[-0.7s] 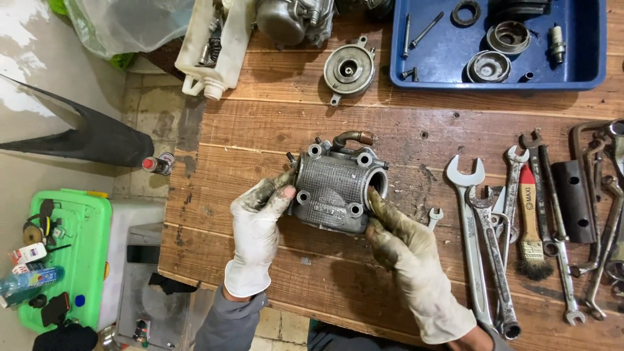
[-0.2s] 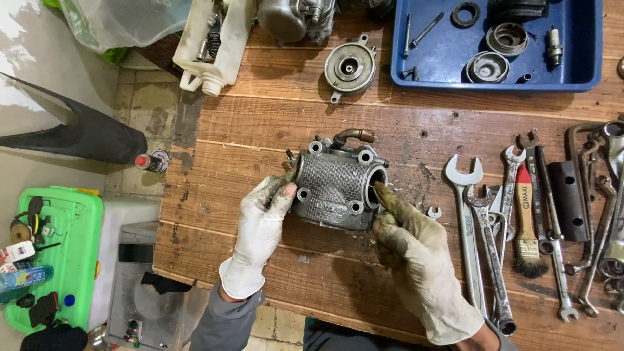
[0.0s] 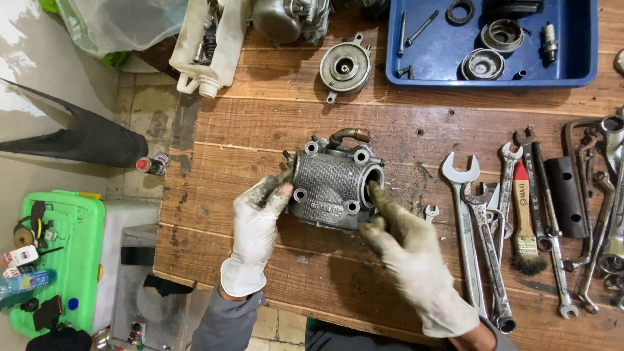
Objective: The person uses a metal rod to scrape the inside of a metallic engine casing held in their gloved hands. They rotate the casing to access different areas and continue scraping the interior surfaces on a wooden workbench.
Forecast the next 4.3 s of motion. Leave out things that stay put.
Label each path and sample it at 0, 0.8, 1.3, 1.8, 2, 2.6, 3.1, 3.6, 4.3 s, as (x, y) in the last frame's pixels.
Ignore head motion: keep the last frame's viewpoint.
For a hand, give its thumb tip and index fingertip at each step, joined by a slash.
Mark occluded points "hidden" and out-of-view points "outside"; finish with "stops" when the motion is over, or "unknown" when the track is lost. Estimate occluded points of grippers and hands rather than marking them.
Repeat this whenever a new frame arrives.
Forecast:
gray metal engine casing: (333, 185) (333, 185) (333, 185) (333, 185) (336, 188) (336, 199) (333, 205) (301, 183) (284, 186)
left hand: (291, 187)/(292, 172) (292, 183)/(291, 191) (292, 181)/(289, 201) (307, 218)/(266, 169) (367, 239)/(291, 190) (343, 235)/(267, 163) (304, 187)/(303, 152) (258, 158)/(289, 155) (236, 169)/(259, 165)
right hand: (369, 229)/(377, 188) (381, 233)/(375, 186) (387, 228)/(375, 185) (415, 207)/(414, 163) (409, 181)/(401, 135) (396, 211)/(388, 162) (400, 225)/(400, 166) (327, 187)/(333, 135) (280, 176)/(290, 135)

